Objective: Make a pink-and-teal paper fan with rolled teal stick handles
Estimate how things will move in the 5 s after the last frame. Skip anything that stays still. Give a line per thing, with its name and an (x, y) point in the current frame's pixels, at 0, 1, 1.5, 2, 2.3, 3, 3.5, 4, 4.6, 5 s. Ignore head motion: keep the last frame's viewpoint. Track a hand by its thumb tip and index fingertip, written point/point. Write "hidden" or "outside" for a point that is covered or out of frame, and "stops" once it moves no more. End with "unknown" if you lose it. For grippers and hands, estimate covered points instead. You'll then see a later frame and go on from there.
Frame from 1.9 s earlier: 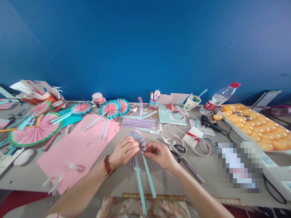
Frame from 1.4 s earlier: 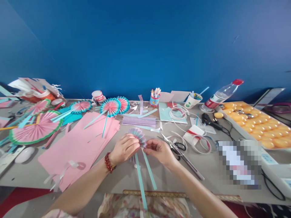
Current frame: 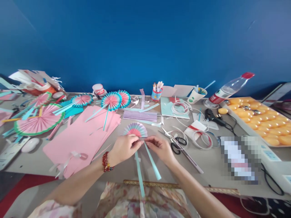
rolled teal paper stick: (153, 162) (154, 163) (147, 151) (157, 171) (154, 173) (154, 171) (151, 167) (151, 167) (152, 168) (149, 150)
left hand: (141, 142)/(137, 146) (132, 139)/(135, 140) (124, 152)/(132, 148) (136, 149)/(139, 140) (136, 149)/(136, 132) (135, 147)/(131, 128) (125, 139)/(127, 138) (126, 140)/(128, 138) (125, 138)/(126, 133) (127, 138)/(124, 127)
right hand: (146, 143)/(145, 142) (149, 155)/(149, 154) (145, 150)/(144, 147) (145, 151)/(143, 151) (144, 152)/(143, 151) (143, 155)/(142, 151) (143, 153)/(143, 151) (145, 152)/(145, 150) (145, 152)/(145, 152) (149, 149)/(147, 151)

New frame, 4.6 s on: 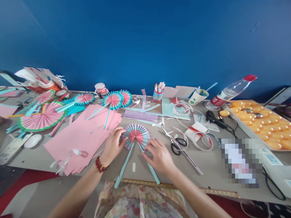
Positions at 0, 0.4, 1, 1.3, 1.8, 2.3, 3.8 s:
pink, teal and lilac pleated paper fan: (136, 135) (137, 133) (143, 120) (147, 119) (150, 105) (141, 114) (145, 114)
rolled teal paper stick: (151, 167) (149, 150) (151, 140) (159, 155) (162, 138) (149, 121) (156, 127)
left hand: (126, 137)/(127, 132) (127, 137)/(125, 126) (136, 123)/(138, 120) (141, 122)/(140, 120) (142, 107)/(140, 103) (137, 107)/(135, 101) (139, 104)/(139, 101)
right hand: (145, 152)/(145, 152) (149, 148)/(147, 150) (151, 140)/(150, 141) (162, 127)/(160, 119) (156, 121)/(153, 121) (152, 124)/(154, 123) (159, 129)/(153, 131)

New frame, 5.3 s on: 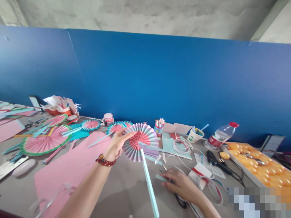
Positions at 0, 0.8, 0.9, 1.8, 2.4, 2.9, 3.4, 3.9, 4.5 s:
pink, teal and lilac pleated paper fan: (140, 142) (155, 143) (156, 143) (156, 146) (158, 151) (159, 153) (155, 145) (157, 147) (157, 147)
rolled teal paper stick: (163, 179) (171, 182) stops
left hand: (136, 131)/(134, 132) (150, 147)/(149, 144) (150, 145)/(149, 143) (151, 145)/(149, 142) (154, 152)/(152, 143) (157, 154)/(156, 149) (153, 148)/(152, 146) (155, 151)/(155, 150) (156, 153)/(155, 150)
right hand: (163, 181)/(162, 176) (161, 149)/(161, 147) (161, 150)/(162, 147) (168, 156)/(173, 138) (169, 152)/(170, 146) (170, 150)/(170, 148) (166, 158)/(162, 153) (164, 155)/(163, 155) (163, 156)/(163, 154)

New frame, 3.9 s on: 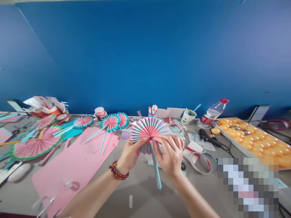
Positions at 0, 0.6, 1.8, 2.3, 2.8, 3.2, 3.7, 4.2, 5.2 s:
pink, teal and lilac pleated paper fan: (149, 134) (149, 134) (162, 134) (161, 136) (162, 136) (159, 137) (160, 137) (164, 136) (165, 137)
left hand: (147, 138)/(147, 137) (148, 139)/(147, 137) (147, 138)/(149, 137) (149, 144)/(152, 146) (152, 147)/(151, 148) (149, 146)/(150, 149) (153, 150)/(153, 147) (157, 155)/(152, 155) (153, 148)/(153, 152)
right hand: (156, 140)/(155, 141) (155, 142)/(156, 140) (161, 139)/(161, 137) (160, 138)/(156, 130) (159, 140)/(155, 133) (156, 143)/(156, 140) (155, 143)/(156, 138) unknown

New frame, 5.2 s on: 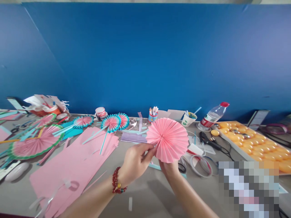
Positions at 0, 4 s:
pink, teal and lilac pleated paper fan: (166, 139) (136, 130)
right hand: (160, 146)/(163, 145) (150, 152)/(151, 152)

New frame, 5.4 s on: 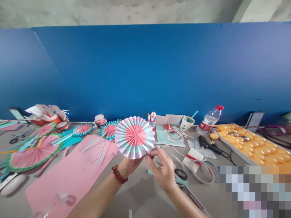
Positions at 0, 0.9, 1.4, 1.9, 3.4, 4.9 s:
pink, teal and lilac pleated paper fan: (135, 137) (138, 151) (141, 151) (141, 151) (138, 153) (138, 154)
rolled teal paper stick: (180, 181) (180, 181) (180, 181) (180, 181) (180, 181) (171, 174)
left hand: (142, 149)/(148, 142) (139, 163)/(144, 156) (139, 167)/(142, 161) (137, 163)/(140, 162) unknown
right hand: (149, 156)/(151, 161) (149, 155)/(146, 152) (147, 157)/(147, 154) (147, 156)/(147, 153) (149, 153)/(149, 147) (164, 176)/(159, 176)

